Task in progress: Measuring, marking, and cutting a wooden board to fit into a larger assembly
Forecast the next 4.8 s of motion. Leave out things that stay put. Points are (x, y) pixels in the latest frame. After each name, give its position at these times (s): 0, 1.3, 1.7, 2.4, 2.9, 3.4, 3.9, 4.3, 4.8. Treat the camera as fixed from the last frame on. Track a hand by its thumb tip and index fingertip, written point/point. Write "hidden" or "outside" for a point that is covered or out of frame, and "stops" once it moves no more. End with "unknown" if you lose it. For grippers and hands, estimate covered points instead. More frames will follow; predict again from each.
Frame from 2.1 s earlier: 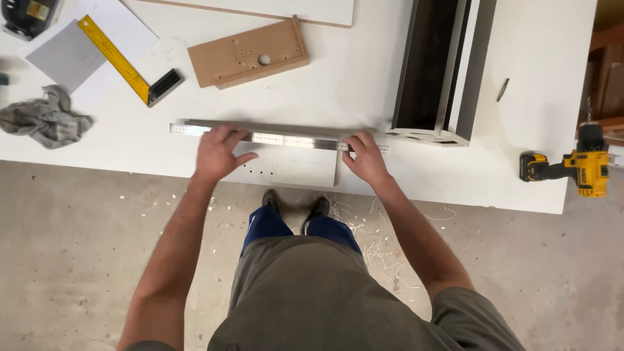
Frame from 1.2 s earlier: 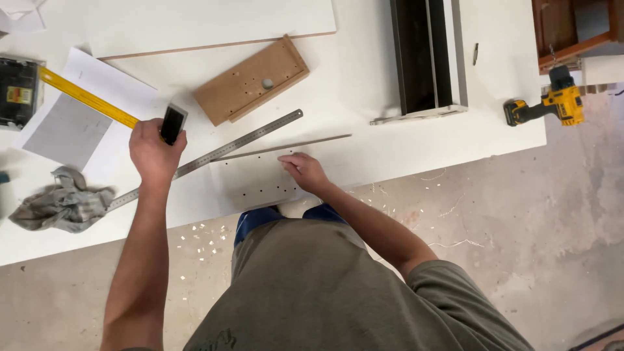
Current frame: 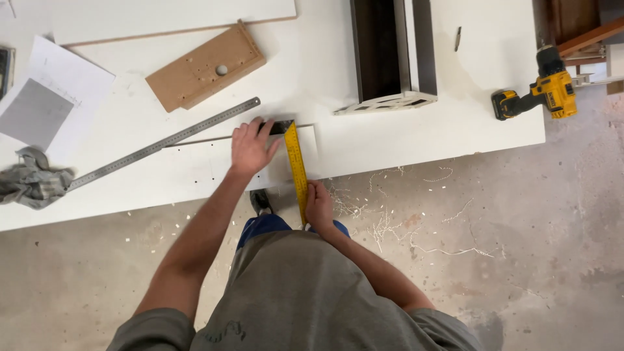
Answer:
yellow try square with black handle: (294, 156) (284, 143) stops
short pencil: hidden (309, 148) (305, 144) (296, 133) stops
left hand: (276, 137)/(267, 119) (279, 125)/(273, 112) (281, 126)/(274, 110) (284, 130)/(274, 107) (285, 131)/(274, 108) stops
right hand: (310, 185)/(307, 181) (306, 146)/(304, 142) (305, 144)/(303, 141) (295, 132)/(296, 130) stops

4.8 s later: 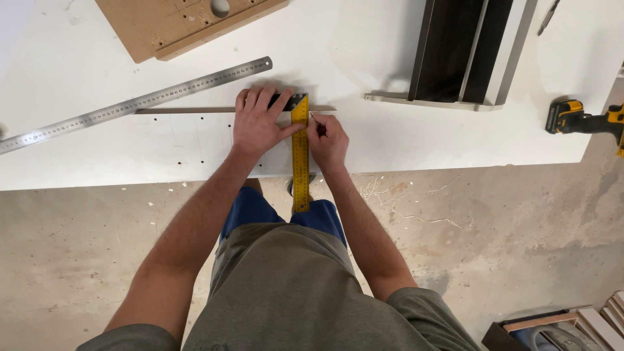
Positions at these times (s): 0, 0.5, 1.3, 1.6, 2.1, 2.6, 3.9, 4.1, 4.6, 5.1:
yellow try square with black handle: (300, 141) (301, 142) (302, 143) (302, 142) (302, 142) (302, 143) (24, 74) (24, 74) hidden hidden
white board with drilled holes: (229, 144) (229, 144) (229, 144) (229, 144) (229, 144) (229, 144) (240, 146) (251, 169) (463, 272) outside
short pencil: (314, 118) (314, 119) (315, 134) (316, 163) (314, 155) (343, 161) (326, 77) (326, 77) (326, 77) hidden
left hand: (301, 122)/(291, 90) (302, 122)/(291, 90) (305, 123)/(292, 91) (308, 123)/(292, 91) (306, 122)/(292, 90) (297, 113)/(287, 90) (133, 151)/(128, 141) (161, 181)/(150, 167) (441, 248)/(428, 234) outside
right hand: (312, 119)/(314, 118) (311, 119)/(313, 118) (309, 132)/(311, 132) (310, 161)/(311, 161) (309, 152)/(311, 152) (345, 168)/(344, 160) (318, 154)/(340, 141) (332, 182)/(351, 171) (496, 310)/(497, 301) outside

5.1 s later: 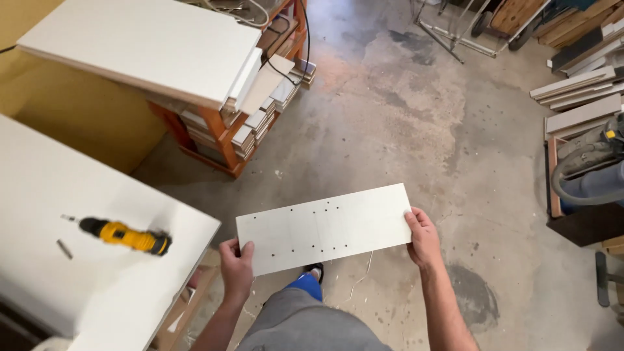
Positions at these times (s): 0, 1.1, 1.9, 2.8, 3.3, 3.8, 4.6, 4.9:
white board with drilled holes: (325, 229) outside outside outside outside outside outside outside
left hand: (250, 243)/(241, 241) (344, 7)/outside outside outside outside outside stops
right hand: (408, 213)/(403, 212) outside outside outside outside outside outside outside

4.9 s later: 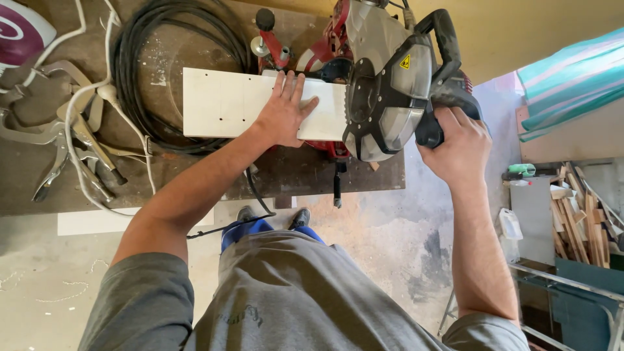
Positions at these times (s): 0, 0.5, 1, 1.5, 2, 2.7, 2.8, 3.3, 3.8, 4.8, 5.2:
right hand: (425, 133)/(433, 119) (423, 136)/(432, 121) (421, 135)/(430, 121) (420, 136)/(431, 124) (420, 134)/(430, 122) (419, 134)/(431, 120) (419, 134)/(430, 120) (426, 133)/(440, 118) (419, 138)/(433, 126) (415, 143)/(426, 132) (412, 146)/(424, 136)

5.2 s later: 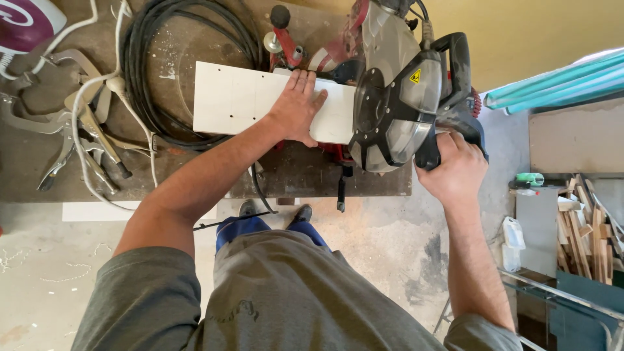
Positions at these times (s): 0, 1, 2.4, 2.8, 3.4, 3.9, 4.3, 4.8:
white board with drilled holes: (282, 104) (280, 103) (277, 106) (295, 126) (288, 126) (324, 122) (309, 144) (257, 278)
red and silver miter saw: (397, 103) (391, 105) (424, 53) stops
small white board offcut: hidden hidden (364, 136) (385, 146) (374, 238) hidden hidden hidden
left hand: (315, 149)/(325, 95) (313, 148)/(324, 94) (317, 138)/(336, 121) (330, 153)/(351, 140) (319, 156)/(343, 144) (318, 145)/(334, 131) (344, 171)/(363, 160) (249, 295)/(197, 282)
right hand: (424, 157)/(437, 147) (416, 168)/(426, 155) (450, 129)/(473, 115) (392, 141)/(377, 154) (380, 241)/(376, 239) (577, 230)/(575, 225) (390, 179)/(377, 172) (299, 262)/(307, 252)

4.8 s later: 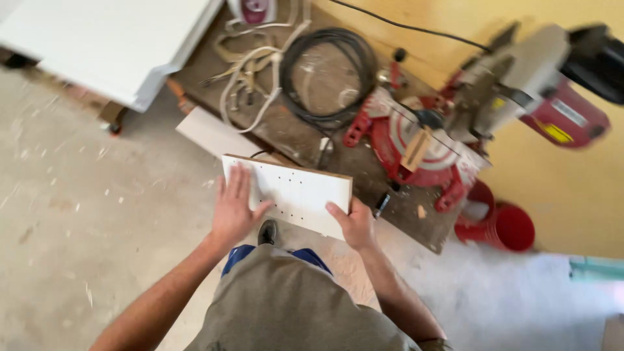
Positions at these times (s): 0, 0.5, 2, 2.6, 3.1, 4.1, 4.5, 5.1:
white board with drilled holes: (288, 196) (99, 299) outside outside outside outside outside outside
left hand: (275, 204)/(249, 171) (48, 320)/(20, 325) outside outside outside outside outside outside
right hand: (324, 204)/(332, 205) (141, 262)/(146, 259) outside outside outside outside outside outside

